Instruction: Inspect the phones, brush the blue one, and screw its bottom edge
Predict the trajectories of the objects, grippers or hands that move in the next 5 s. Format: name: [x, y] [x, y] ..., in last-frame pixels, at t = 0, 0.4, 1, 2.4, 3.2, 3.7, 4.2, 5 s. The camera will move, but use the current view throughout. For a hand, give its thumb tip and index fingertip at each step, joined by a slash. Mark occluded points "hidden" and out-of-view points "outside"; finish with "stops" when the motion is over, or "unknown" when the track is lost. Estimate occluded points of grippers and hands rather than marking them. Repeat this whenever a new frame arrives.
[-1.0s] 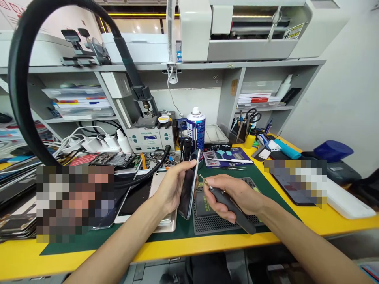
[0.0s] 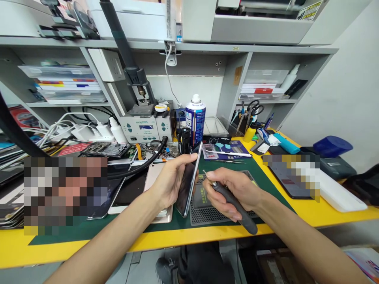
blue smartphone: [189, 183] [189, 183] [190, 184] [189, 182] [189, 182] [189, 181] [189, 181] [191, 192]
dark gray electric screwdriver tool: [232, 202] [227, 201] [227, 199] [217, 182] [221, 185] [218, 190] [218, 200] [229, 175]
left hand: [198, 156]/[196, 168] [197, 157]/[193, 170] [197, 156]/[195, 170] [197, 156]/[196, 167] [197, 156]/[198, 167] [197, 156]/[196, 166] [197, 155]/[194, 168] [199, 162]/[200, 176]
right hand: [206, 174]/[223, 199] [199, 176]/[219, 205] [200, 178]/[220, 207] [207, 174]/[219, 196] [203, 183]/[210, 198] [203, 192]/[210, 203] [202, 204]/[209, 214] [213, 175]/[216, 187]

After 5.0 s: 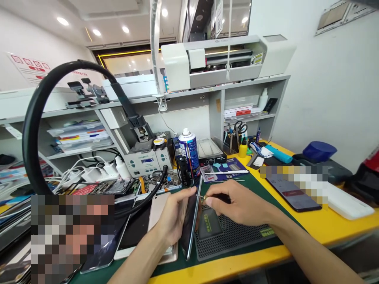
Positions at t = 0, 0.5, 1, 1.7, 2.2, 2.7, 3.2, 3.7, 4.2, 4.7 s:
blue smartphone: [191, 221] [193, 222] [192, 222] [194, 224] [199, 220] [192, 212] [204, 193] [198, 192] [192, 190] [191, 189]
dark gray electric screwdriver tool: [222, 198] [224, 194] [224, 194] [227, 186] [220, 190] [225, 190] [231, 182] [236, 188] [223, 187] [219, 181]
left hand: [196, 188]/[198, 202] [198, 189]/[200, 199] [197, 188]/[199, 201] [201, 193]/[203, 204] [200, 204]/[206, 213] [193, 189]/[214, 203] [213, 210]/[195, 177] [210, 206]/[195, 176] [202, 196]/[193, 171] [200, 198]/[193, 170]
right hand: [207, 200]/[213, 212] [210, 196]/[216, 208] [210, 196]/[216, 207] [212, 183]/[223, 198] [209, 185]/[216, 198] [204, 198]/[207, 189] [207, 175]/[218, 182] [223, 167]/[216, 175] [212, 168]/[207, 170] [212, 177]/[200, 175]

